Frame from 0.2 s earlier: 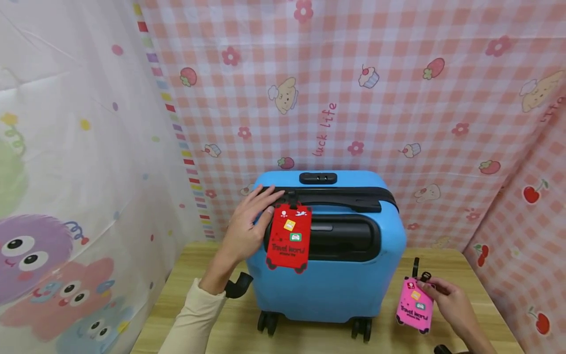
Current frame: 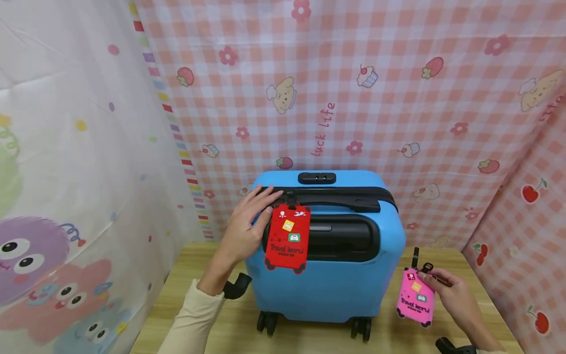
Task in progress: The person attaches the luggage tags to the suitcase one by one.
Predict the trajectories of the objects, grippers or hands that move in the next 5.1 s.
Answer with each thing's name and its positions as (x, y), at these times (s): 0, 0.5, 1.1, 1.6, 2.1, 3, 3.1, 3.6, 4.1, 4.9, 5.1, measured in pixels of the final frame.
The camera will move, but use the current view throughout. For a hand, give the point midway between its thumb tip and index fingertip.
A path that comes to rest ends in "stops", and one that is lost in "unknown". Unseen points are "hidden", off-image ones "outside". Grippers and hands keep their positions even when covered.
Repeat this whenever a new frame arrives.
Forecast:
pink luggage tag: (416, 297) (424, 278) (437, 268) (433, 265) (411, 273) (383, 277) (380, 274) (370, 264) (359, 247) stops
right hand: (410, 269) (419, 247) (434, 235) (428, 228) (400, 232) (364, 234) (362, 233) (353, 225) (345, 210) stops

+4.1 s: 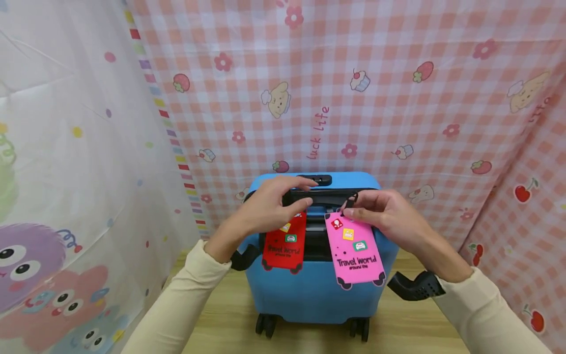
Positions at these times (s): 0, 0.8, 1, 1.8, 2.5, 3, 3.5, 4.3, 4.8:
pink luggage tag: (354, 248) (351, 247) (350, 246) (348, 246) (345, 246) (344, 246) (339, 243) stops
left hand: (312, 193) (326, 201) (327, 200) (327, 201) (327, 193) (325, 192) (322, 190) (325, 184) (329, 191)
right hand: (340, 212) (336, 212) (335, 213) (335, 212) (333, 211) (334, 212) (336, 215) (330, 208) (336, 196)

